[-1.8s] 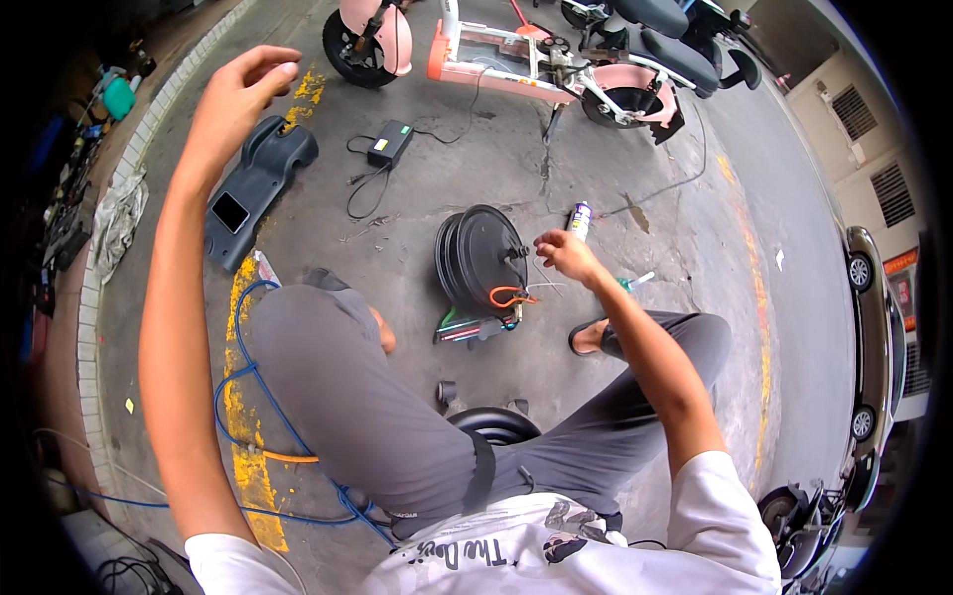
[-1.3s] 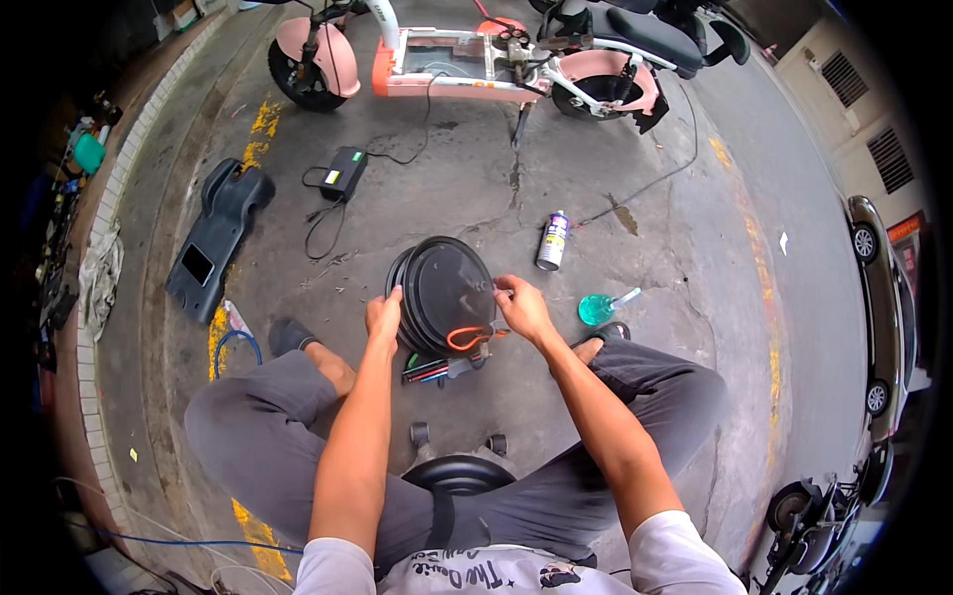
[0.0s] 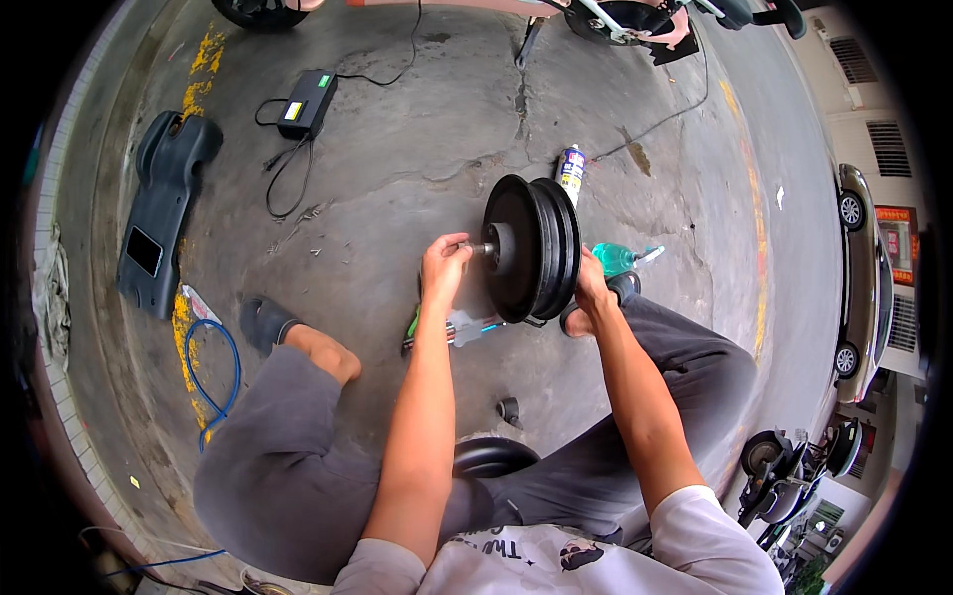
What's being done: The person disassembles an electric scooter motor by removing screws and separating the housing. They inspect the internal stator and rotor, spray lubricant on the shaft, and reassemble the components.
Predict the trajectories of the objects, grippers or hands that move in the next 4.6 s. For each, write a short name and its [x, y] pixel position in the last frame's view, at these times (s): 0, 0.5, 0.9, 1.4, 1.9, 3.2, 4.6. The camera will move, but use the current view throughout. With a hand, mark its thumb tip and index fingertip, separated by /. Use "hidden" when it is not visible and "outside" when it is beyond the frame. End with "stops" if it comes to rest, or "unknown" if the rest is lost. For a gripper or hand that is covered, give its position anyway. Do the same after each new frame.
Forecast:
steel axle nut: [471, 248] [461, 246] [456, 249] [461, 247] [463, 247] [459, 248] [325, 250]
left hand: [469, 248]/[468, 235] [466, 256]/[462, 236] [453, 246]/[447, 243] [462, 244]/[456, 242] [454, 239]/[445, 240] [455, 237]/[447, 230] [331, 248]/[316, 244]

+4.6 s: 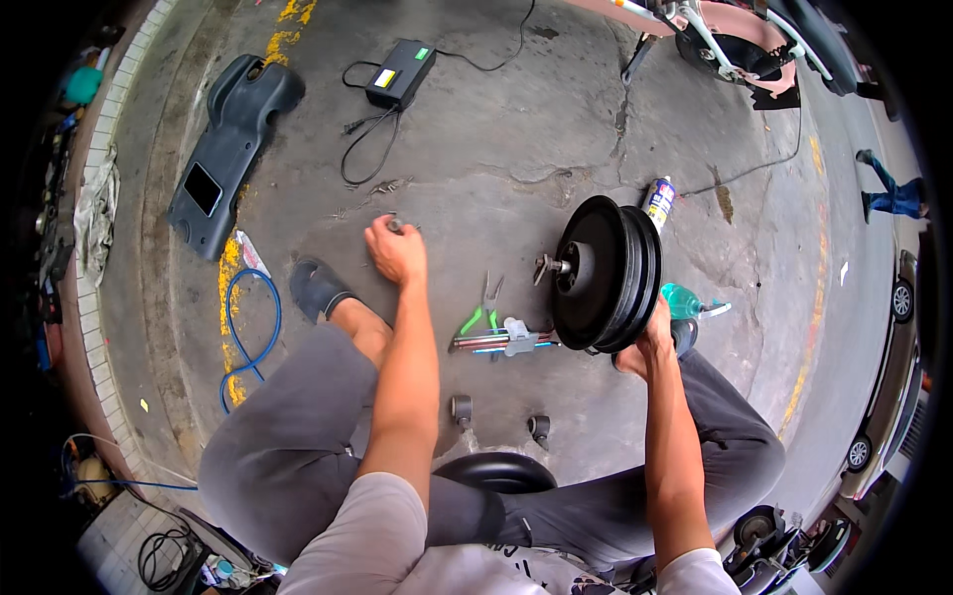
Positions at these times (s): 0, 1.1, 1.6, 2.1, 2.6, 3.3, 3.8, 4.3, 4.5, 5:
steel axle nut: [395, 225] [389, 220] [389, 220] [389, 220] [389, 220] [390, 223] [362, 230] stops
flat metal axle bracket: [541, 269] [541, 269] [541, 269] [439, 254] [348, 242] stops
left hand: [402, 226]/[388, 217] [526, 258]/[530, 240] [366, 241]/[352, 231] [501, 286]/[498, 271] [357, 234]/[344, 234] [400, 227]/[393, 217] [371, 230]/[356, 224] [576, 265]/[575, 251] [563, 260]/[563, 251] [574, 261]/[567, 252]

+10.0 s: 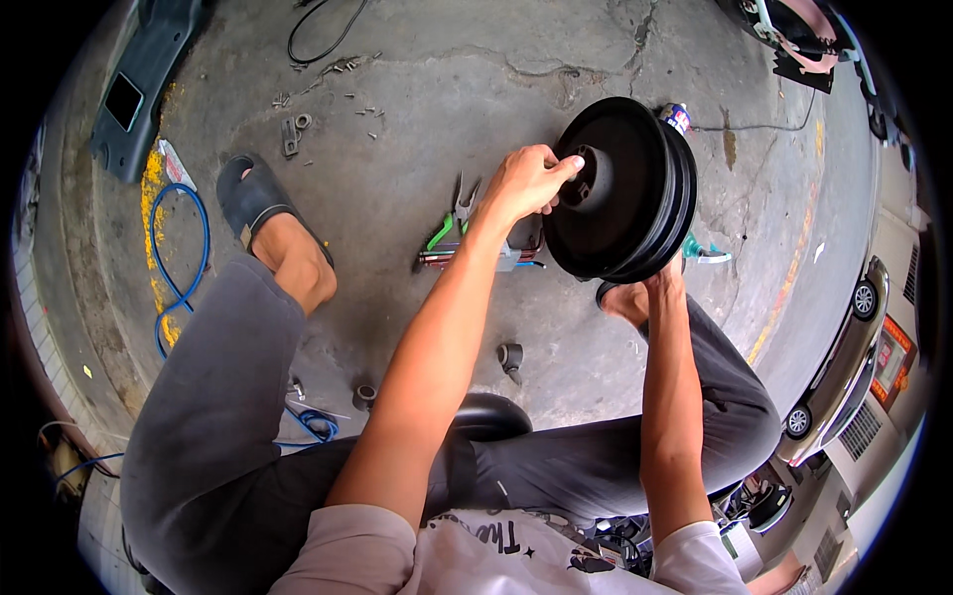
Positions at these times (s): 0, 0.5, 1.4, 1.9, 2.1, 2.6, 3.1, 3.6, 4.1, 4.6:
lubricant spray can: [676, 118] [676, 118] [676, 118] [676, 118] [676, 118] [676, 118] [676, 118] [902, 195] [532, 299] [508, 288]
left hand: [572, 173]/[557, 178] [576, 171]/[566, 167] [476, 121]/[462, 128] [337, 127]/[316, 139] [344, 124]/[312, 136] [542, 150]/[536, 155] [513, 158]/[507, 153] [478, 134]/[479, 130] [559, 295]/[556, 286] [564, 268]/[558, 259]
right hand: [662, 211]/[647, 202] [660, 211]/[647, 202] [660, 208]/[642, 199] [663, 213]/[643, 204] [646, 208]/[637, 196] [669, 265]/[664, 266] [672, 125]/[697, 140] unknown

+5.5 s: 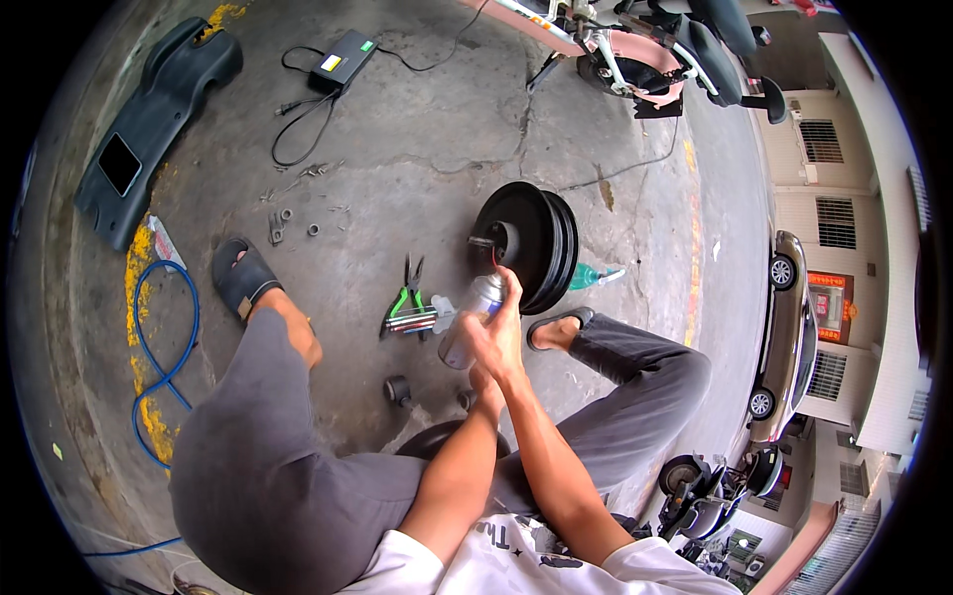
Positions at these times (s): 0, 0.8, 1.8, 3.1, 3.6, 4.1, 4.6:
black hub motor wheel: [526, 245] [526, 245] [526, 245] [447, 201] stops
lubricant spray can: [471, 318] [455, 319] [645, 262] [552, 265] [543, 285] [568, 281] [568, 281]
left hand: [496, 332]/[491, 328] [485, 340]/[482, 337] [530, 330]/[529, 322] [423, 184]/[395, 172] [428, 184]/[390, 178] [426, 204]/[388, 192] [430, 203]/[392, 190]
right hand: [465, 317]/[496, 269] [450, 321]/[478, 271] [635, 268]/[692, 257] [542, 271]/[575, 264] [540, 291]/[569, 290] [516, 222]/[521, 222] [507, 222]/[510, 221]

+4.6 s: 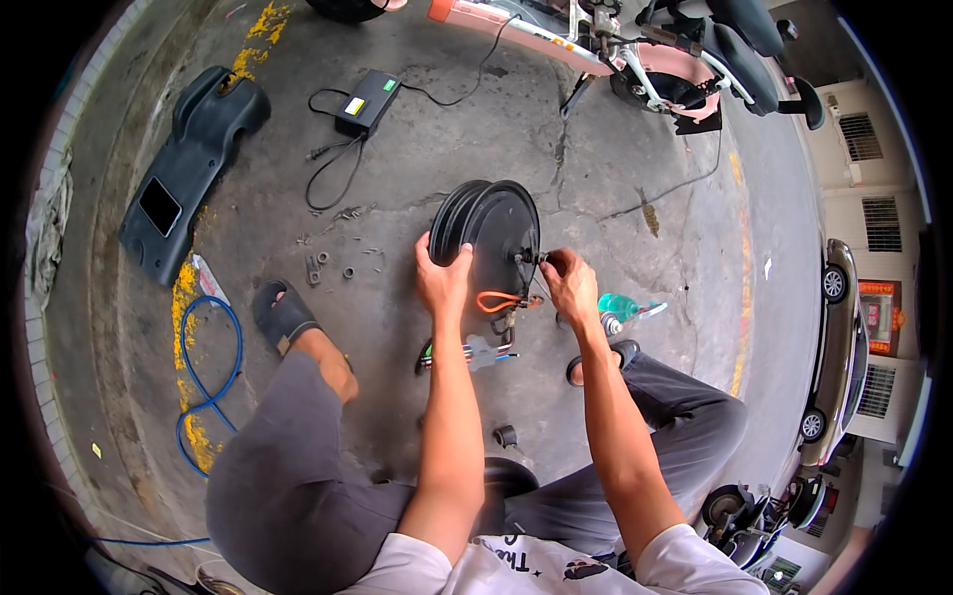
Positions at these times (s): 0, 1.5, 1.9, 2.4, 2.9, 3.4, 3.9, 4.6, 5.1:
dark slotted axle bracket: [529, 257] [530, 257] [529, 258] [535, 258] [580, 245] [554, 277] hidden hidden hidden
right hand: [545, 263]/[550, 261] [530, 258]/[540, 255] [532, 255]/[543, 254] [536, 257]/[548, 260] [562, 254]/[570, 260] [560, 283]/[562, 274] [551, 257]/[550, 253] [538, 271]/[542, 251] [540, 275]/[544, 255]

